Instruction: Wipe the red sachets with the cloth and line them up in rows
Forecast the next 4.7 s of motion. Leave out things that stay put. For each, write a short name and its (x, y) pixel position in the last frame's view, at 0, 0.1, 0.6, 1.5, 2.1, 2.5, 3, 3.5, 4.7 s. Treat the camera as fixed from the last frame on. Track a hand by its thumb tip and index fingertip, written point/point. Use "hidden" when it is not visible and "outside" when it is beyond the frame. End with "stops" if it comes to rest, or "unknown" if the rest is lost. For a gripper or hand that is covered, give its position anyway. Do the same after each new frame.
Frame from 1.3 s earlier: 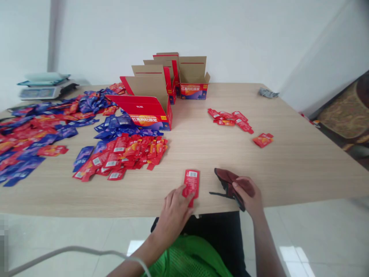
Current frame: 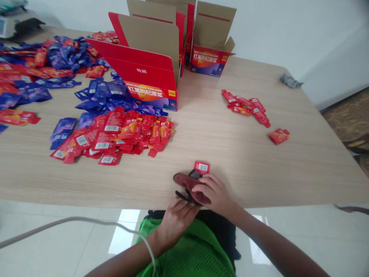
dark brown cloth: (192, 187) (194, 177) (205, 153) (240, 156) (251, 179) (252, 179) (252, 179) (211, 171) (201, 157)
red sachet: (201, 175) (201, 177) (200, 179) (202, 179) (208, 192) (210, 175) (208, 172) (202, 185) (202, 183)
left hand: (194, 211)/(202, 206) (194, 211)/(203, 204) (193, 211)/(203, 204) (200, 215)/(206, 205) (198, 211)/(204, 207) (200, 160)/(203, 153) (216, 202)/(216, 185) (200, 212)/(204, 201) (195, 208)/(204, 200)
right hand: (197, 191)/(193, 190) (196, 183)/(194, 182) (207, 162)/(207, 159) (240, 159)/(245, 156) (252, 181)/(257, 179) (253, 182)/(258, 180) (253, 181)/(258, 180) (215, 180)/(216, 175) (205, 160)/(203, 157)

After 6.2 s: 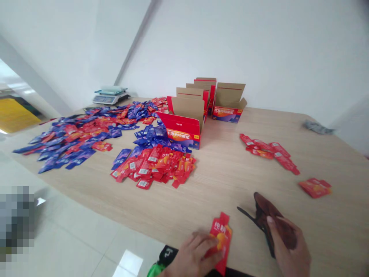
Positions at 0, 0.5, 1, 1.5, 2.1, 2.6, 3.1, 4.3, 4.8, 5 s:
dark brown cloth: (271, 220) (271, 221) (269, 220) (269, 219) (259, 223) (269, 235) (280, 248) (249, 212) (241, 186) (227, 205)
red sachet: (220, 240) (181, 168) (182, 166) (186, 165) stops
red sachet: (315, 188) (315, 188) (315, 188) (315, 188) (315, 188) (325, 181) (297, 192) (226, 221) (226, 219) (222, 224)
left hand: (216, 262)/(222, 252) (173, 172)/(182, 164) (178, 175)/(182, 169) (181, 178)/(185, 170) (233, 187)/(229, 187) (322, 200)/(328, 186) (299, 206)/(297, 199) (224, 267)/(228, 245) stops
right hand: (270, 221)/(278, 221) (271, 221)/(277, 220) (270, 221)/(276, 220) (272, 220)/(274, 218) (265, 220)/(264, 220) unknown

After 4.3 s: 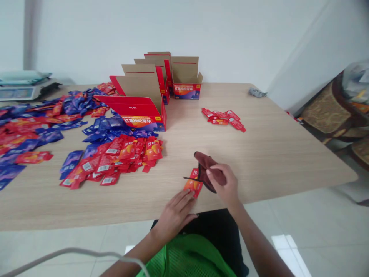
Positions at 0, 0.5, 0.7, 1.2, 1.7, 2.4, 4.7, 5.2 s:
dark brown cloth: (207, 170) (202, 153) (191, 172) (198, 152) (191, 170) (187, 184) hidden hidden
red sachet: (194, 185) (194, 183) (191, 188) (194, 182) (192, 186) (195, 181) (128, 149) (131, 150)
left hand: (196, 217)/(197, 201) (196, 216)/(196, 202) (197, 216)/(196, 202) (196, 216)/(196, 201) (197, 216)/(196, 202) (196, 215)/(195, 204) (129, 159)/(133, 153) (135, 157)/(134, 153)
right hand: (209, 174)/(210, 170) (204, 156)/(203, 153) (196, 177)/(194, 173) (200, 156)/(199, 153) (193, 175)/(191, 172) (190, 189)/(187, 187) unknown

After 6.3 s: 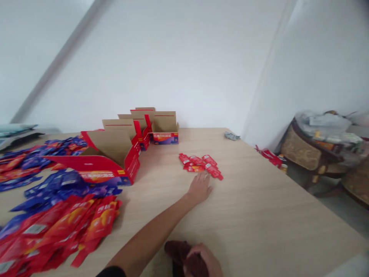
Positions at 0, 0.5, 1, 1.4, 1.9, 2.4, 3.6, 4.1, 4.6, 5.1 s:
dark brown cloth: (184, 258) (178, 244) (185, 265) outside (198, 255) outside (144, 251) (137, 263) outside (155, 227)
red sachet: (195, 168) (194, 166) (187, 190) (152, 270) outside outside outside outside outside outside
left hand: (211, 187)/(211, 176) (201, 172)/(200, 166) (189, 198)/(188, 194) outside/(156, 275) outside outside outside outside outside outside
right hand: (183, 264)/(185, 258) (178, 251)/(182, 258) (186, 273)/(190, 267) outside/(199, 272) (201, 251)/(208, 245) outside (146, 254)/(148, 245) (139, 273)/(135, 269) outside (157, 233)/(156, 229)

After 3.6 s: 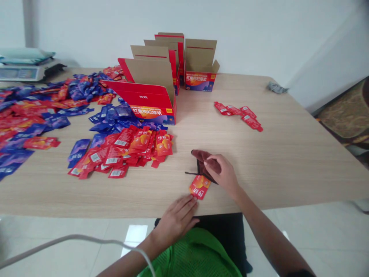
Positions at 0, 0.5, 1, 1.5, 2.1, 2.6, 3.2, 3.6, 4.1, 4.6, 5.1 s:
dark brown cloth: (205, 165) (196, 171) (186, 191) (207, 153) (195, 171) (233, 161) (243, 172) (244, 172) (233, 168) (197, 172) (202, 174)
red sachet: (201, 185) (199, 186) (199, 182) (201, 183) (199, 187) (200, 184) (205, 195) (206, 182) (207, 181) (206, 183) (204, 185)
left hand: (198, 222)/(199, 206) (189, 215)/(200, 207) (191, 216)/(198, 209) (191, 216)/(199, 207) (190, 216)/(199, 207) (199, 220)/(202, 203) (192, 207)/(199, 199) (201, 170)/(203, 159) (214, 215)/(214, 198) (210, 217)/(211, 203) (211, 215)/(211, 203)
right hand: (207, 166)/(207, 162) (199, 175)/(196, 173) (193, 193)/(190, 191) (209, 157)/(207, 155) (197, 176)/(196, 174) (234, 162)/(238, 159) (247, 171)/(251, 169) (247, 172)/(252, 171) (236, 168)/(240, 165) (201, 176)/(199, 175) (206, 179)/(205, 176)

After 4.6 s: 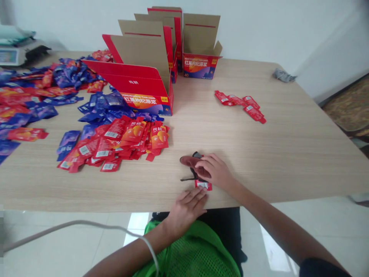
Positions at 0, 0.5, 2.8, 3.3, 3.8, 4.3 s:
dark brown cloth: (194, 166) (199, 169) hidden hidden (245, 168) (245, 169)
red sachet: (203, 178) (201, 179) (140, 126) (146, 132) (148, 143) hidden
left hand: (207, 211)/(208, 197) (207, 210)/(208, 198) (150, 126)/(142, 123) (151, 131)/(147, 120) (155, 136)/(157, 130) (172, 159)/(174, 151)

